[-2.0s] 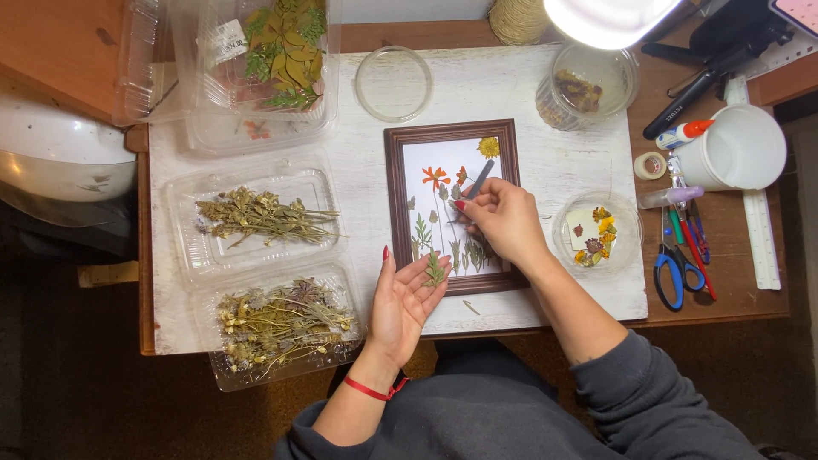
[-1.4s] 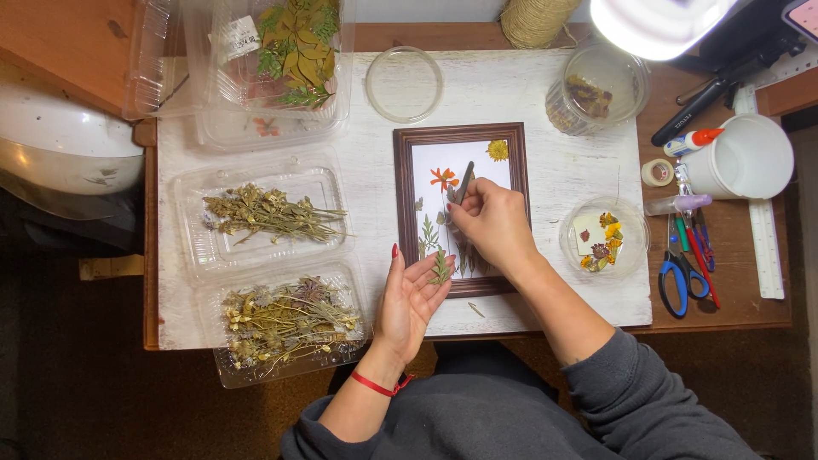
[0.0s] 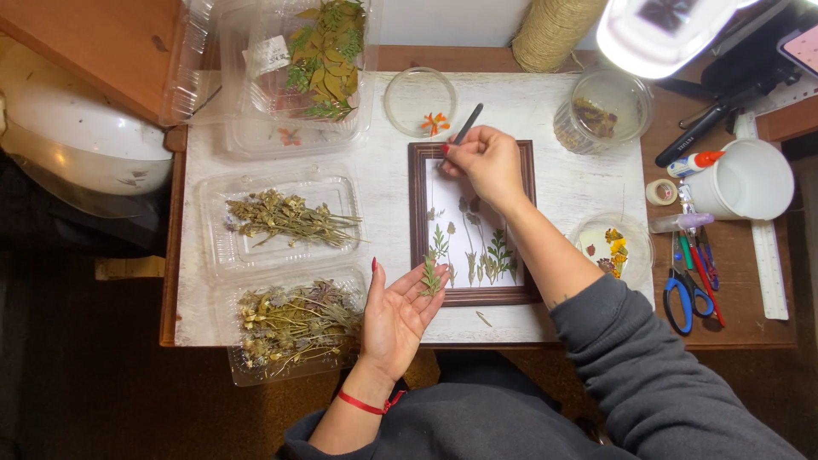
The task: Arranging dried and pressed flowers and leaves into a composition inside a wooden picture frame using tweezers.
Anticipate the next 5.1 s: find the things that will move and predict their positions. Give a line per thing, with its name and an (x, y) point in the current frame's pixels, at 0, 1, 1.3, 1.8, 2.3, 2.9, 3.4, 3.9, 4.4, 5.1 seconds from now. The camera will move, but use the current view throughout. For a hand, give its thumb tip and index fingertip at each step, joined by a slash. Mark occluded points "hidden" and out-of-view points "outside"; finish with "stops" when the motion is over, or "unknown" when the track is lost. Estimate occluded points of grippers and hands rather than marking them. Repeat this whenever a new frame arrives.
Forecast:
metal tweezers: (460, 134) (473, 191) (482, 230) (494, 225) (495, 233) (494, 238) (492, 239) (494, 237) (509, 204) (443, 108)
large orange pressed flower with stem: (435, 124) (422, 104) stops
green fern-like pressed leaf: (429, 275) (439, 279) (449, 280) (462, 264) stops
left hand: (373, 262)/(433, 264) (378, 260)/(440, 262) (392, 259)/(450, 265) (394, 273)/(424, 265) (471, 339)/(456, 297) (475, 341)/(457, 290) (479, 344)/(465, 289) (480, 347)/(464, 290) (482, 349)/(465, 288) (462, 335)/(439, 284)
right hand: (448, 147)/(455, 149) (471, 198)/(467, 193) (472, 249)/(473, 247) (478, 244)/(482, 242) (478, 247)/(490, 251) (480, 250)/(485, 249) (479, 252)/(488, 255) (480, 249)/(488, 250) (494, 216)/(500, 214) (428, 120)/(444, 126)

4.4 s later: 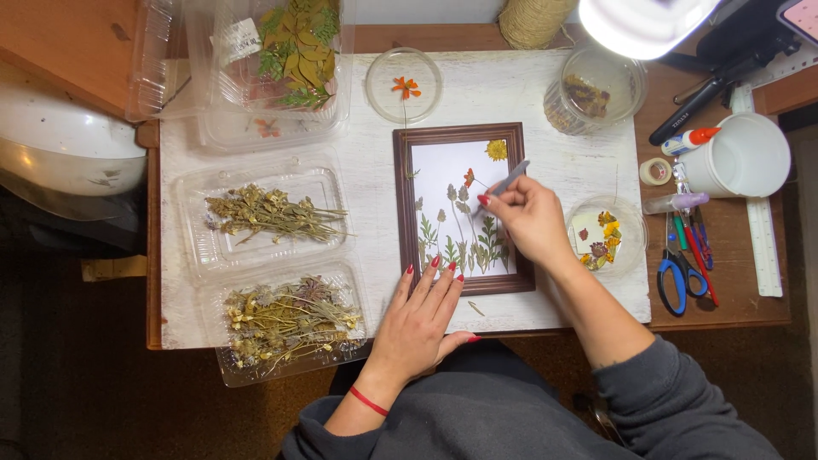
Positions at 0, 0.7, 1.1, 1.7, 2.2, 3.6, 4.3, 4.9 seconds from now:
metal tweezers: (500, 188) (427, 88) (468, 140) (483, 176) (479, 171) (477, 171) (473, 170) (511, 157)
large orange pressed flower with stem: (405, 88) (403, 85) (438, 123) (451, 158) stops
left hand: (475, 339)/(456, 277) (453, 326)/(428, 275) (454, 329)/(434, 282) (469, 331)/(455, 276) stops
right hand: (484, 201)/(491, 199) (412, 103)/(429, 108) (458, 156)/(460, 153) (467, 190)/(474, 189) (467, 187)/(473, 188) (461, 183)/(471, 188) (459, 185)/(473, 186) (495, 169)/(506, 165)

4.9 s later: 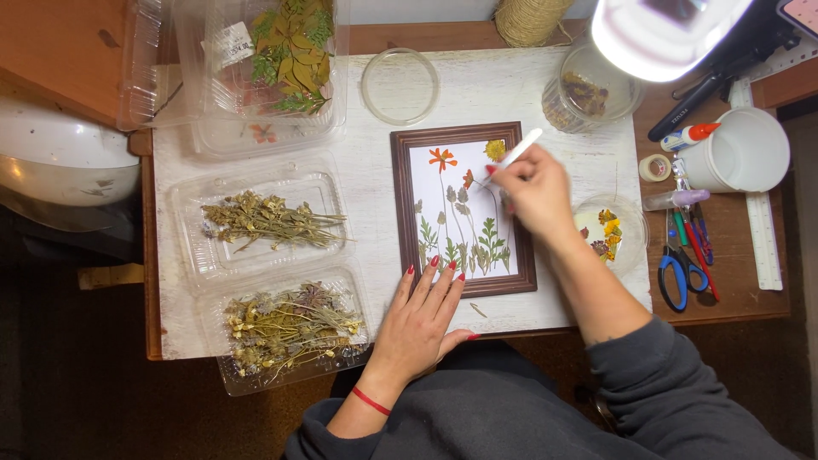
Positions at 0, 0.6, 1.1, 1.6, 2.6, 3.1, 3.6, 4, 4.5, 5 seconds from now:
metal tweezers: (506, 160) (535, 153) (543, 170) (543, 166) (504, 168) (507, 163) (503, 150) (499, 151) (504, 156) (502, 157)
small dark orange flower with curved stem: (468, 179) (468, 179) (468, 179) (468, 179) (468, 179) (472, 178) (473, 171) (472, 172) (474, 171) (478, 165)
left hand: (473, 336)/(458, 278) (472, 333)/(453, 276) (500, 343)/(487, 289) (512, 325)/(501, 291) (527, 315)/(504, 271) stops
right hand: (491, 172)/(502, 167) (525, 167)/(533, 161) (536, 190)/(540, 180) (534, 185)/(539, 174) (501, 181)/(512, 174) (502, 173)/(518, 173) (496, 162)/(511, 163) (493, 162)/(513, 162) (501, 170)/(509, 157) (500, 175)/(508, 162)

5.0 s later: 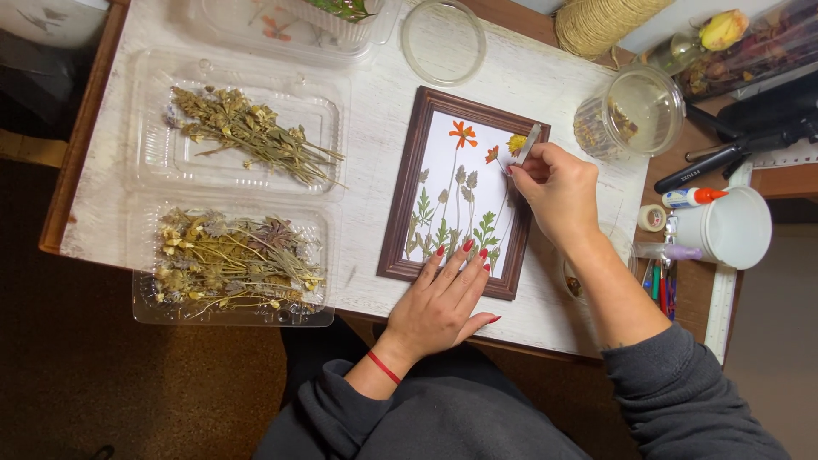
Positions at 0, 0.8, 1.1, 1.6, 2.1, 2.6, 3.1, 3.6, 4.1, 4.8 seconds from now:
metal tweezers: (523, 151) (520, 145) (548, 159) (511, 180) (519, 178) (513, 184) (515, 184) (512, 188) (538, 170) (520, 169)
dried grass stem with gray-green seed head: (472, 180) (472, 180) (472, 180) (472, 180) (472, 180) (476, 182) (486, 183) (495, 187) (496, 187) (484, 185)
right hand: (514, 169)/(527, 158) (511, 160)/(524, 150) (528, 180)/(540, 172) (502, 205)/(504, 196) (509, 206)/(509, 197) (505, 212)/(501, 202) (505, 208)/(509, 203) (502, 215)/(500, 205) (521, 195)/(525, 185) (503, 191)/(516, 191)

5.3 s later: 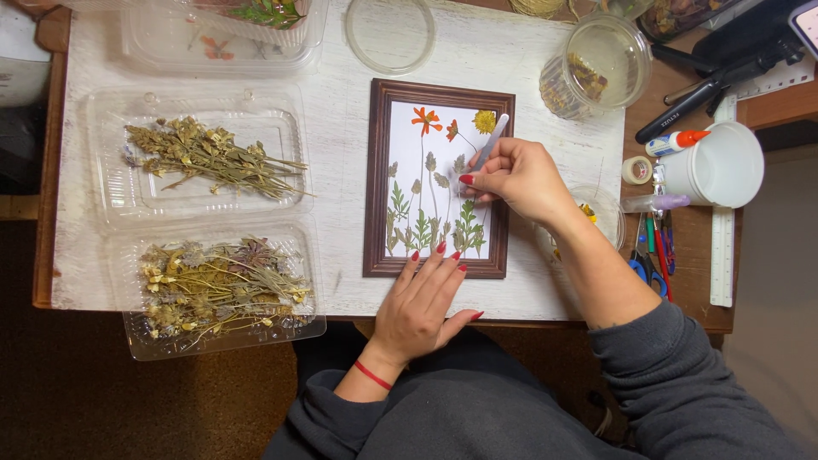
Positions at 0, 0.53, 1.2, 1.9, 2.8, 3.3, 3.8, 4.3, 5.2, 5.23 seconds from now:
metal tweezers: (484, 152) (505, 165) (523, 177) (506, 170) (511, 173) (532, 175) (520, 168) (512, 177) (498, 178) (504, 174)
dried grass stem with gray-green seed head: (460, 164) (480, 180) (467, 175) (474, 164) (484, 157) (454, 151) (450, 169) (466, 167) (481, 169) (483, 174)
left hand: (476, 313)/(459, 267) (453, 260)/(483, 262) (445, 257)/(445, 239) (441, 250)/(436, 227) (468, 257)/(476, 237) (410, 230)/(401, 212) (410, 249)/(405, 228) (426, 248)/(423, 227) (444, 260)/(443, 247) (442, 260)/(441, 247)
right hand: (471, 176)/(482, 173) (492, 192)/(489, 180) (509, 202)/(503, 191) (486, 197)/(487, 187) (492, 192)/(493, 183) (511, 200)/(512, 187) (504, 194)/(506, 185) (492, 197)/(492, 193) (483, 203)/(483, 196) (488, 199)/(488, 193)

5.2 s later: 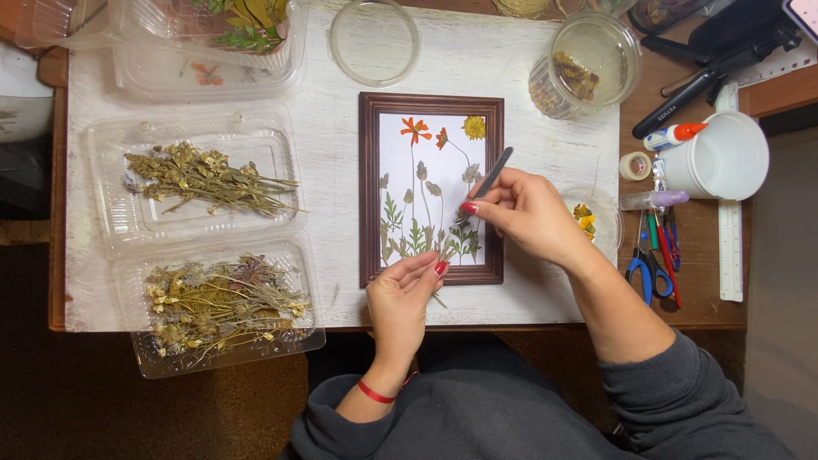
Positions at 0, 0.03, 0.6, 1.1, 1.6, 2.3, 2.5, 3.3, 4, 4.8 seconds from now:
metal tweezers: (487, 181) (493, 177) (488, 175) (513, 184) (530, 201) (512, 175) (499, 173) (475, 173) (474, 172) (530, 185)
dried grass stem with gray-green seed head: (470, 172) (473, 177) (437, 172) (438, 170) (447, 166) (466, 168) (468, 169) (450, 171) stops
green fern-like pressed leaf: (461, 234) (461, 234) (461, 231) (471, 243) (499, 256) stops
left hand: (438, 266)/(436, 252) (435, 266)/(435, 253) (428, 271)/(426, 256) (429, 268)/(427, 255) (433, 265)/(433, 252) (451, 265)/(451, 253) (451, 265)/(451, 254) (469, 304)/(454, 266) (472, 308)/(458, 268) (485, 322)/(476, 279)
right hand: (473, 208)/(473, 201) (478, 204)/(479, 197) (476, 196)/(486, 195) (498, 210)/(503, 208) (520, 224)/(526, 221) (493, 197)/(493, 189) (479, 191)/(483, 188) (462, 189)/(474, 193) (460, 189)/(475, 194) (520, 207)/(538, 205)

